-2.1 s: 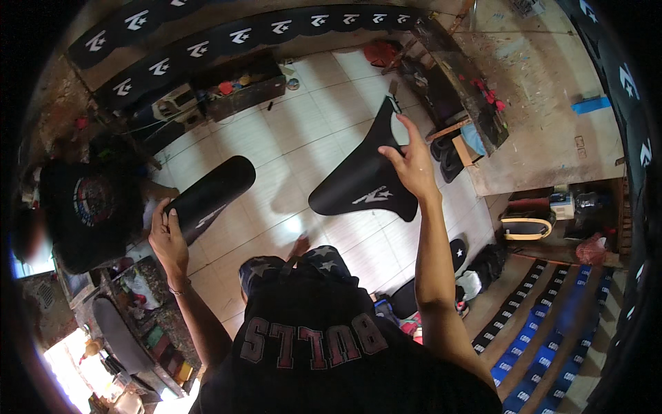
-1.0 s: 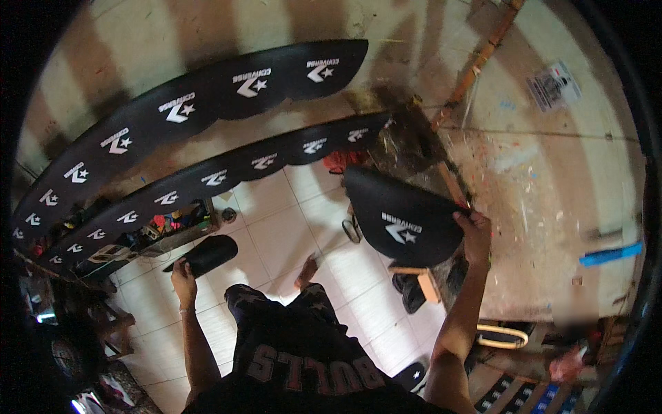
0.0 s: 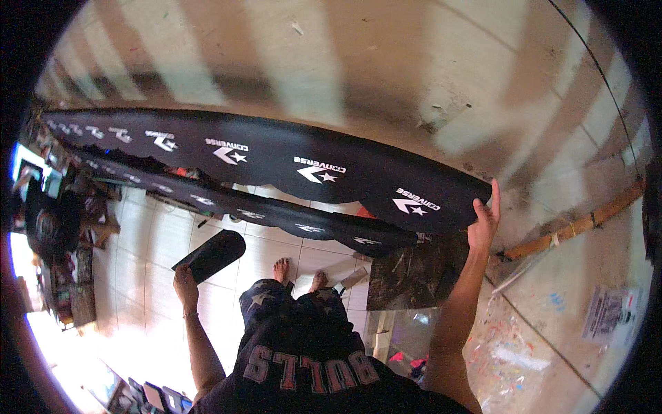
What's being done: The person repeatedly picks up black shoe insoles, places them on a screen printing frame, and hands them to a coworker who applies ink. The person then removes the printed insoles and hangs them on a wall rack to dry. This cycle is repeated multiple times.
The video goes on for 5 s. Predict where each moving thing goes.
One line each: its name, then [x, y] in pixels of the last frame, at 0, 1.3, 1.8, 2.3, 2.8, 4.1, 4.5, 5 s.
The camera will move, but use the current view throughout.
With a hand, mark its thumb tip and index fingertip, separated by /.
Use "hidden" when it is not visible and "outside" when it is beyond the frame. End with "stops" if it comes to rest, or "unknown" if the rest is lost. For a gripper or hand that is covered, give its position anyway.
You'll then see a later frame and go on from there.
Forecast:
black Converse-printed fabric panel: [426, 199] [412, 201] [412, 201] [412, 201] [412, 201] hidden hidden hidden
black Converse-printed fabric panel: [212, 256] [508, 175] [476, 196] [482, 206] [482, 206] hidden hidden hidden
left hand: [187, 270]/[186, 266] [493, 211]/[510, 188] [459, 174]/[463, 141] [262, 294]/[253, 288] [217, 378]/[222, 378] [100, 364]/[103, 363] [94, 356]/[97, 355] [71, 336]/[75, 338]
right hand: [476, 200]/[490, 181] [551, 207]/[555, 192] [525, 188]/[540, 186] [515, 234]/[523, 232] [296, 294]/[300, 292] [93, 285]/[95, 285] [73, 295]/[75, 296] [61, 310]/[63, 312]

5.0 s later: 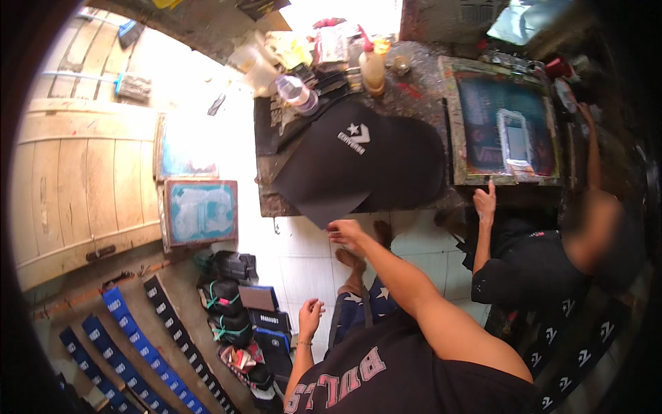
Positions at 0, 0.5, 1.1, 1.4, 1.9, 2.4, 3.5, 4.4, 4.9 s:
black Converse-printed fabric panel: [333, 166] [260, 214] [315, 176] [288, 181] [270, 169] [284, 158] [278, 153] [300, 196] [232, 202]
left hand: [319, 303]/[318, 300] [316, 210]/[311, 197] [297, 188]/[298, 180] [303, 169]/[313, 182] [287, 157]/[303, 169] [304, 163]/[316, 180] [236, 174]/[246, 154] [240, 174]/[246, 152] [202, 179]/[204, 166]
right hand: [330, 224]/[328, 226] [235, 228]/[231, 228] [250, 240]/[249, 228] [262, 249]/[258, 232] [251, 258]/[247, 248] [247, 257]/[239, 243] [396, 163]/[406, 151] [381, 208]/[382, 196] [491, 253]/[501, 235]

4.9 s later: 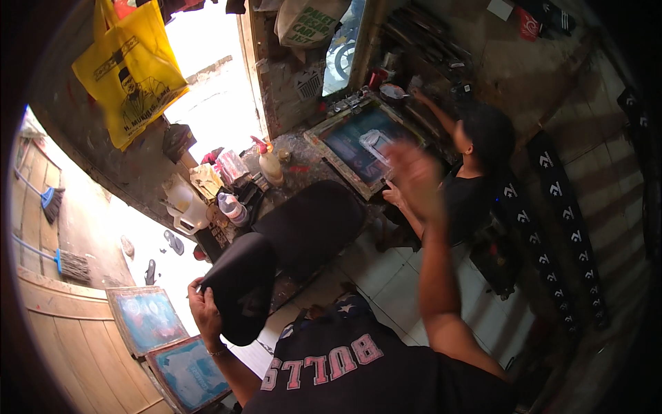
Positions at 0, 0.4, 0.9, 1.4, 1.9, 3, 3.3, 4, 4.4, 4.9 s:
black Converse-printed fabric panel: [244, 285] [216, 277] [229, 277] [218, 284] [222, 281] [223, 286] [222, 284] [225, 289] [220, 310] [229, 338]
black Converse-printed fabric panel: hidden hidden hidden hidden hidden [305, 213] [305, 213] [305, 213] [305, 213] [291, 215]
left hand: [207, 287]/[203, 277] [181, 289]/[176, 281] [191, 283]/[188, 275] [185, 294]/[181, 287] [187, 288]/[185, 281] [190, 293]/[187, 287] [189, 293]/[186, 287] [196, 301]/[192, 294] [193, 336]/[186, 332] [203, 369]/[195, 366]

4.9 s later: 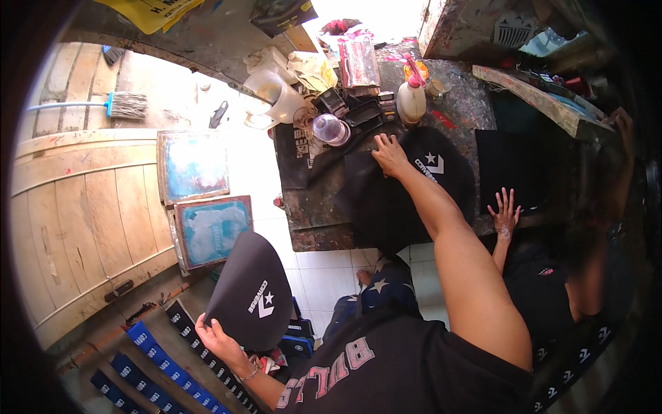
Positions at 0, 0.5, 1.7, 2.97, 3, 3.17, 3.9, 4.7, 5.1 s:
black Converse-printed fabric panel: [251, 292] [248, 260] [437, 382] outside outside outside outside outside outside
black Converse-printed fabric panel: [398, 186] [403, 219] outside outside outside outside outside outside outside
left hand: [212, 320]/[206, 312] [199, 291]/[193, 281] [437, 405]/[444, 403] outside outside outside outside outside outside
right hand: [387, 169]/[379, 155] [415, 202]/[411, 191] outside outside outside outside outside outside outside

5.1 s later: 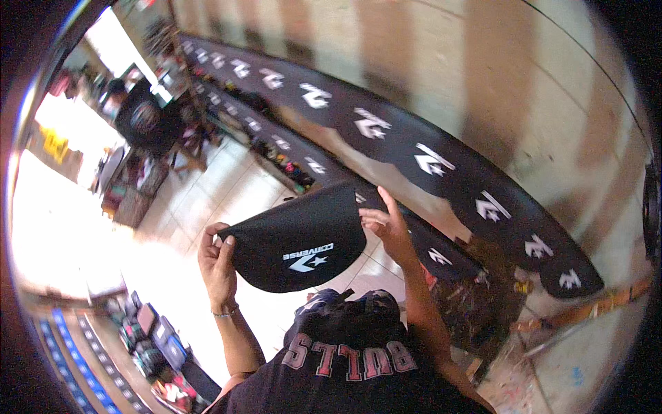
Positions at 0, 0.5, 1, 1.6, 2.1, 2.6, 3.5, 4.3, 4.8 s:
black Converse-printed fabric panel: [298, 243] [205, 247] [193, 149] outside [171, 2] stops
black Converse-printed fabric panel: hidden hidden [110, 172] [110, 172] [110, 172] [110, 172] [110, 172] [106, 180] [86, 190]
left hand: [233, 238]/[229, 226] [153, 266]/[149, 261] [164, 223]/[164, 225] [184, 215]/[187, 217] [170, 186]/[173, 188] [173, 186]/[175, 190] [140, 238]/[143, 239] [110, 196]/[113, 200] [88, 190]/[87, 188]
right hand: [372, 225]/[381, 191] [232, 212]/[225, 196] [192, 127]/[198, 124] outside outside outside [125, 176]/[127, 178] [110, 195]/[111, 197] [71, 200]/[72, 206]

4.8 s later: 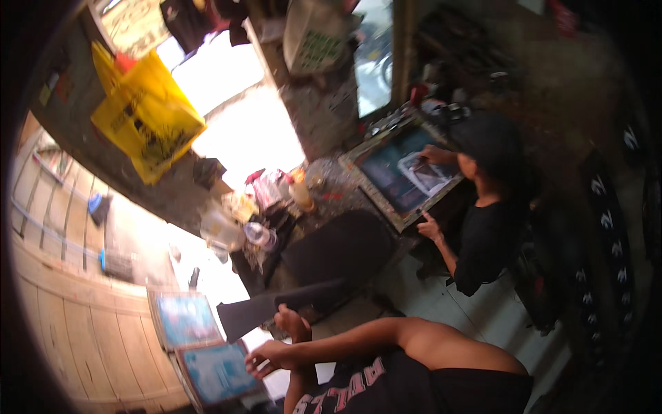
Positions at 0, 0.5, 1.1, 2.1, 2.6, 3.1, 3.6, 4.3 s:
black Converse-printed fabric panel: [277, 308] [353, 269] [513, 342] [593, 272] hidden hidden hidden hidden
left hand: [296, 316]/[285, 308] [341, 333]/[333, 335] [520, 346]/[517, 339] [559, 241]/[555, 238] [546, 248]/[544, 249] [540, 260]/[538, 261] [525, 281]/[521, 283] [418, 401]/[418, 400]
right hand: [248, 354]/[247, 362] [400, 291]/[384, 289] [514, 328]/[501, 321] [591, 288]/[590, 292] unknown

